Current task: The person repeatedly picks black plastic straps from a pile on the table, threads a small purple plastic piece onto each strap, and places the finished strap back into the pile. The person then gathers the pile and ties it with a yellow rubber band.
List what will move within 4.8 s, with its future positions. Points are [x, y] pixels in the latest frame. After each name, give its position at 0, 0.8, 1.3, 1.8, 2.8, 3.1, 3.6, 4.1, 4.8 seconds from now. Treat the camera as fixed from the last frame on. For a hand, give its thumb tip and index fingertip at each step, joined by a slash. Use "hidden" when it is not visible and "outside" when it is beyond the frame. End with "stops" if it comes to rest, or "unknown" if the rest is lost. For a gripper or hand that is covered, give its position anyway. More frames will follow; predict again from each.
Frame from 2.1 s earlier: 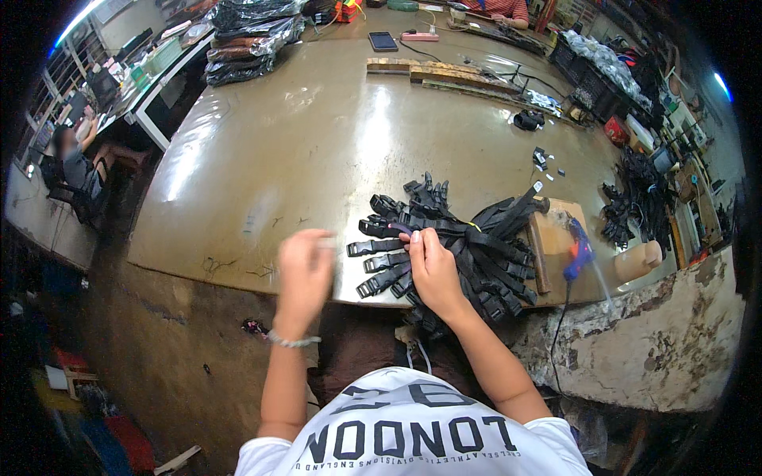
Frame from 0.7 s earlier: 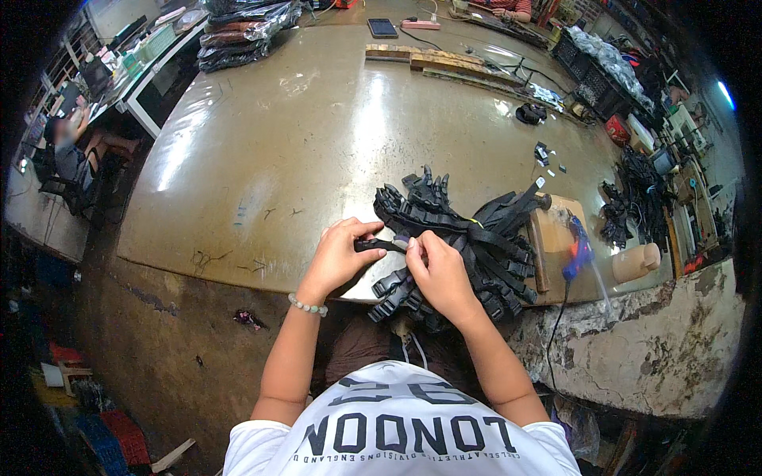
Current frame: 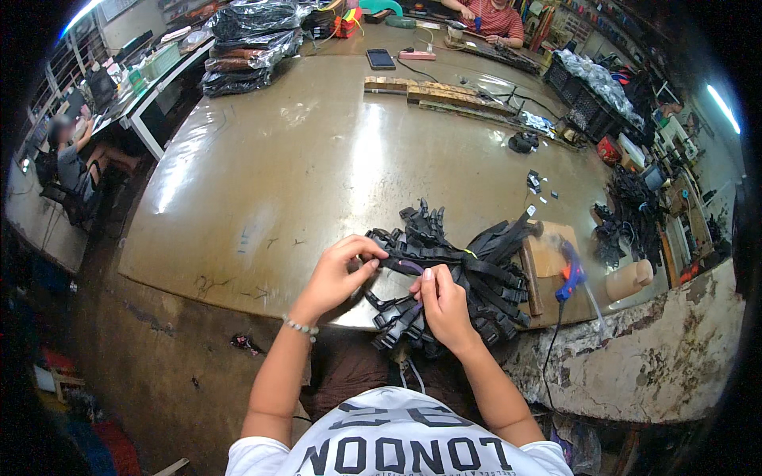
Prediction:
small purple plastic tool (thread snips): [408, 265] [405, 260] [402, 263] [419, 247] [415, 247] [407, 261] [399, 264] stops
left hand: [381, 271]/[385, 254] [387, 265]/[383, 256] [386, 263]/[381, 257] [323, 243]/[313, 234] [389, 266]/[390, 259] [387, 263]/[381, 257] [385, 263]/[380, 256] [376, 257]/[372, 252] [382, 293]/[380, 260]
right hand: [422, 273]/[423, 282] [415, 264]/[419, 269] [409, 268]/[414, 268] [431, 251]/[425, 264] [424, 252]/[422, 262] [416, 264]/[419, 270] [410, 270]/[411, 267] [412, 267]/[412, 265] [413, 268]/[420, 276]

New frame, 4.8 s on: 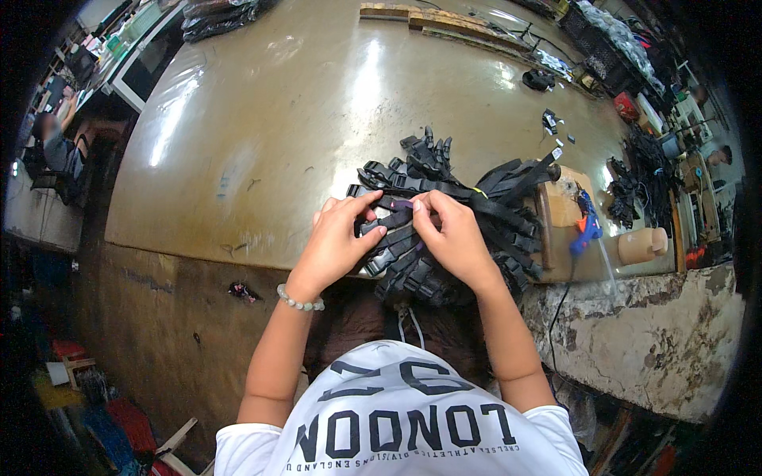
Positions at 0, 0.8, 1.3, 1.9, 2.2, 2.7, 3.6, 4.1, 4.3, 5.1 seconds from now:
small purple plastic tool (thread snips): [401, 205] [404, 210] [415, 187] [402, 200] [399, 201] [414, 193] [554, 178] [538, 158] [537, 156] [402, 221]
left hand: [379, 234]/[377, 196] [378, 238]/[380, 200] [387, 211]/[391, 199] [382, 203]/[376, 198] [382, 203]/[375, 198] [332, 182]/[323, 181] [382, 211]/[379, 205] [382, 220]/[374, 217] [383, 230]/[373, 222] [380, 216]/[369, 215]
right hand: [414, 206]/[423, 216] [419, 210]/[431, 221] [426, 190]/[420, 203] [412, 203]/[418, 212] [410, 204]/[418, 216] [431, 201]/[426, 208] [561, 198]/[553, 206] [548, 161]/[538, 174] [549, 153]/[547, 169] [420, 227]/[416, 222]

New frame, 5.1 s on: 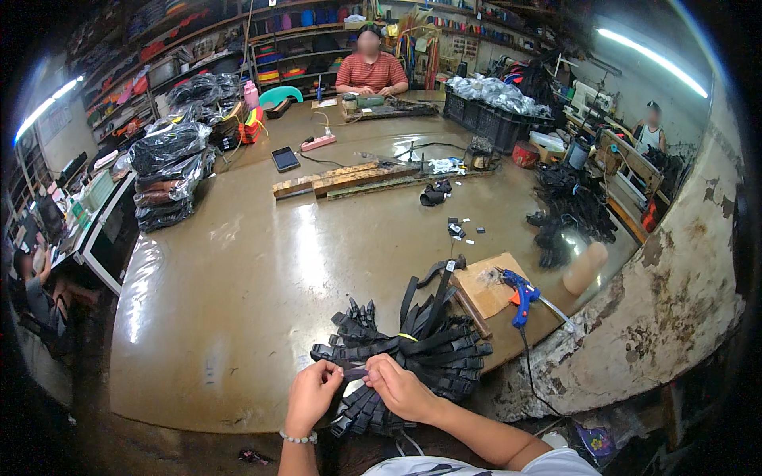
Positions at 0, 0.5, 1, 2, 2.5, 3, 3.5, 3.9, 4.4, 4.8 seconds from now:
bundle of black buckle straps tied with a yellow band: [402, 355] [378, 335] stops
small purple plastic tool (thread snips): [356, 372] [323, 332] [342, 355] [343, 359] [336, 354] [333, 356] [343, 335] [345, 328] [342, 345] [344, 350]
left hand: [340, 372]/[333, 374] [313, 353]/[312, 358] [326, 363]/[321, 366] [327, 362]/[325, 365] [326, 369]/[322, 369] [327, 369]/[322, 369] [236, 388]/[241, 393] [322, 358]/[315, 356] [335, 365]/[328, 356] [332, 353]/[327, 357]
right hand: [370, 373]/[368, 369] [333, 334]/[335, 339] [351, 355]/[355, 360] [353, 362]/[356, 365] [350, 357]/[354, 353] [345, 359]/[350, 353] [354, 336]/[355, 340] [359, 327]/[358, 338] [352, 341]/[361, 346] [354, 347]/[363, 351]

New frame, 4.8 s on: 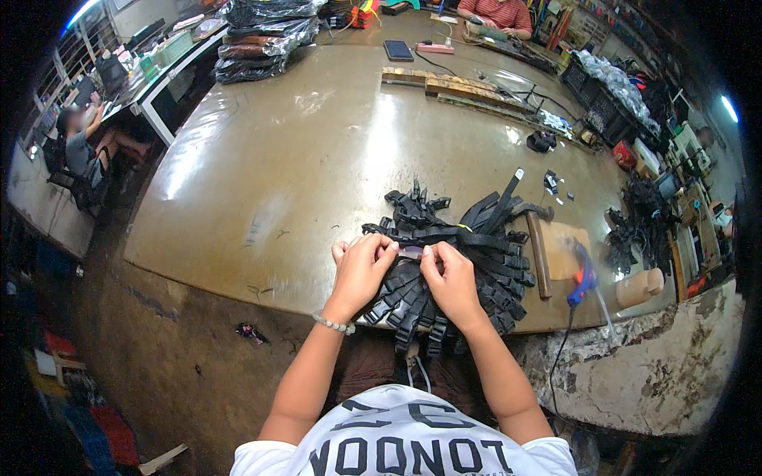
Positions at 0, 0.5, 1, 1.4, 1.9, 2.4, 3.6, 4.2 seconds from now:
small purple plastic tool (thread snips): [412, 250] [405, 252] [410, 259] [411, 250] [409, 203] [411, 228] [405, 231] [414, 238]
left hand: [397, 249]/[388, 252] [392, 247]/[387, 250] [391, 245]/[384, 249] [390, 244]/[384, 248] [388, 245]/[383, 233] [395, 242]/[390, 236] [371, 231]/[359, 230] [397, 275]/[399, 254]
right hand: [424, 251]/[429, 259] [415, 254]/[423, 261] [421, 262]/[424, 259] [422, 253]/[424, 258] [423, 204]/[425, 212] [421, 229]/[423, 240] [418, 234]/[418, 243] [430, 241]/[431, 248]

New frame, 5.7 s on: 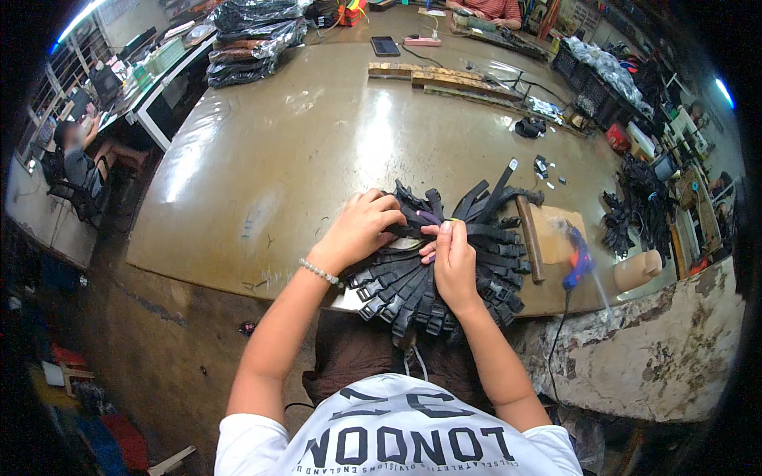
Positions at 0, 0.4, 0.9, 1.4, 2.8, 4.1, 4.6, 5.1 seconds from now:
small purple plastic tool (thread snips): [430, 219] [443, 214] [419, 230] [410, 233] [406, 230] [416, 240] [411, 244] [434, 214]
left hand: [388, 239]/[399, 225] [400, 231]/[404, 222] [399, 230]/[390, 226] [394, 226]/[383, 226] [383, 222]/[377, 223] [407, 259]/[396, 237] [407, 261]/[395, 237] [375, 221]/[375, 204]
right hand: [443, 225]/[436, 234] [458, 222]/[444, 227] [427, 229]/[427, 242] [421, 236]/[423, 238] [418, 235]/[420, 237] [427, 241]/[429, 240] [422, 247]/[426, 244] [450, 214]/[441, 228]

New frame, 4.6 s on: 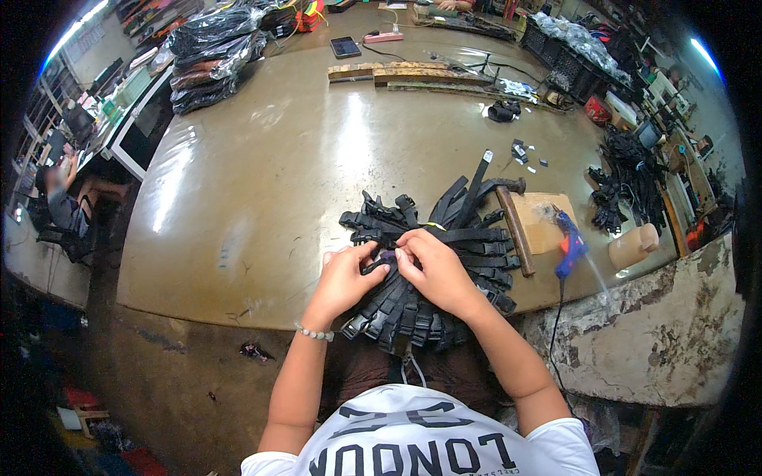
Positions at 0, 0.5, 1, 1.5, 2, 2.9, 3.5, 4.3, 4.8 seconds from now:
small purple plastic tool (thread snips): [388, 253] [408, 219] [401, 227] [390, 245] [391, 241] [399, 242] [401, 250] [412, 227] [409, 222]
left hand: [388, 271]/[373, 246] [348, 235]/[345, 217] [376, 251]/[380, 240] [372, 252]/[370, 244] [371, 246]/[367, 238] [387, 278]/[372, 266] [387, 276]/[379, 247] [373, 252]/[378, 238] [355, 234]/[360, 220]
right hand: [399, 255]/[405, 251] [424, 218]/[417, 233] [415, 224]/[412, 237] [402, 242]/[408, 245] [402, 241]/[409, 241] [415, 240]/[421, 250] [409, 249]/[422, 259] [426, 227]/[425, 243] [426, 221]/[420, 234]

